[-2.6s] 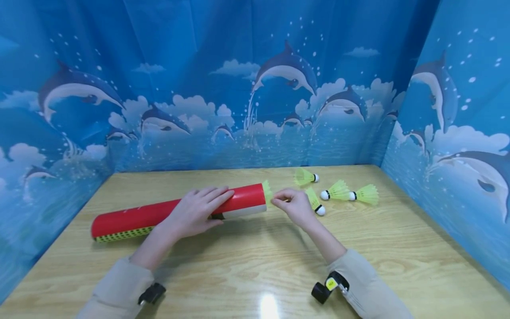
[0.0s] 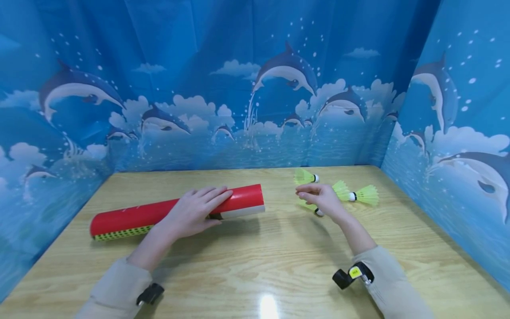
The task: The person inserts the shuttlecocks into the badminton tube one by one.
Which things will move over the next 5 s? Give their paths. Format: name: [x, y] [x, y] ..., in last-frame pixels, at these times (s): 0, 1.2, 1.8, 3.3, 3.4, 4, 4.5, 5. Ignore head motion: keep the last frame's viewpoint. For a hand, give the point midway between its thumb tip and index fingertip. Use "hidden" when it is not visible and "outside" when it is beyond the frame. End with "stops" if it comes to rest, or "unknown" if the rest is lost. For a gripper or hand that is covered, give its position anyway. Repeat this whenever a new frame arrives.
yellow shuttlecock: [312, 207] [311, 202] [308, 208] [298, 192] [295, 190] [275, 193] [272, 195] [271, 196]
right hand: [297, 192] [307, 191] [311, 196] [309, 189] [306, 188] [286, 193] [278, 199] [272, 201]

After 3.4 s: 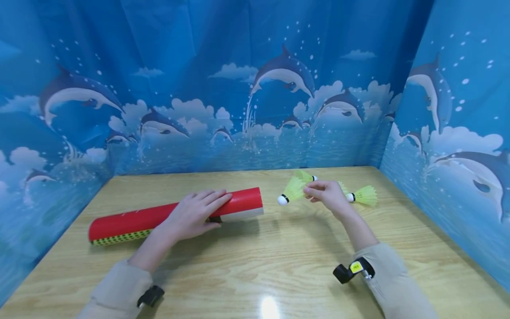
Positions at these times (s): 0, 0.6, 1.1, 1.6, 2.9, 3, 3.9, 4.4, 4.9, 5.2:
yellow shuttlecock: [292, 191] [272, 194] [269, 197] [268, 197] hidden hidden hidden hidden hidden hidden
right hand: [304, 189] [284, 195] [276, 200] [270, 202] [264, 205] [264, 206] [303, 197] [347, 195] [373, 188] [378, 186]

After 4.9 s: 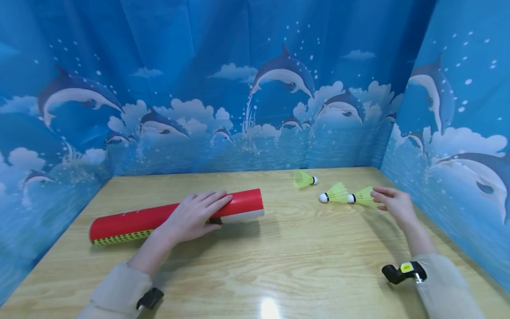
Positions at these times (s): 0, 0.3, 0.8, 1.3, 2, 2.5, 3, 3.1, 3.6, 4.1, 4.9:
yellow shuttlecock: [363, 198] [363, 198] [364, 197] [366, 199] [361, 188] [333, 189] [310, 190] [306, 190] [284, 194] [272, 199] [270, 200]
right hand: [374, 189] [379, 188] [374, 194] [377, 197] [372, 186] [346, 188] [322, 188] [316, 188] [295, 192] [280, 197] [270, 199]

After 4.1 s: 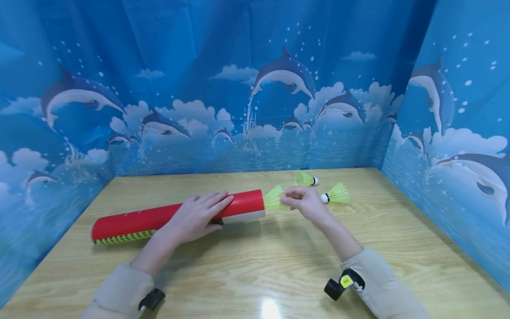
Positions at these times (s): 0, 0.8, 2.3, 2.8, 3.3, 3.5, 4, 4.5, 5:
right hand: [281, 198] [271, 199] [263, 206] [263, 207] [265, 207] [265, 207] [269, 207] [303, 199] [342, 188]

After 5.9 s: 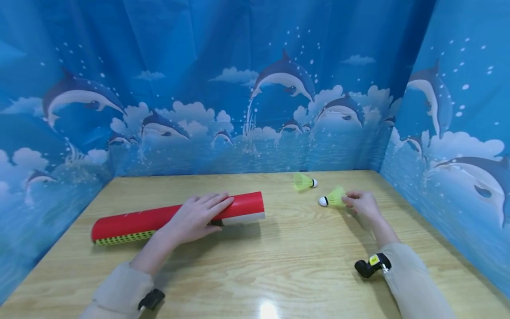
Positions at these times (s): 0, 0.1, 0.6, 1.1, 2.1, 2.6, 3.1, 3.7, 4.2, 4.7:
yellow shuttlecock: [334, 198] [334, 199] [331, 197] [311, 194] [272, 203] [269, 202] [268, 202] hidden hidden hidden
right hand: [344, 197] [344, 198] [341, 197] [322, 195] [280, 203] [272, 203] [269, 204] [265, 207] stops

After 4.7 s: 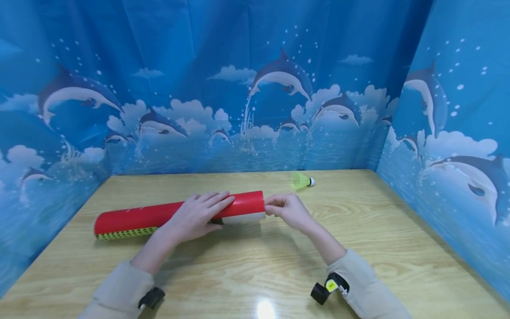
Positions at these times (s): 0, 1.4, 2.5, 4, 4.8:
right hand: [262, 208] [288, 186] [303, 174] [312, 180] [309, 180]

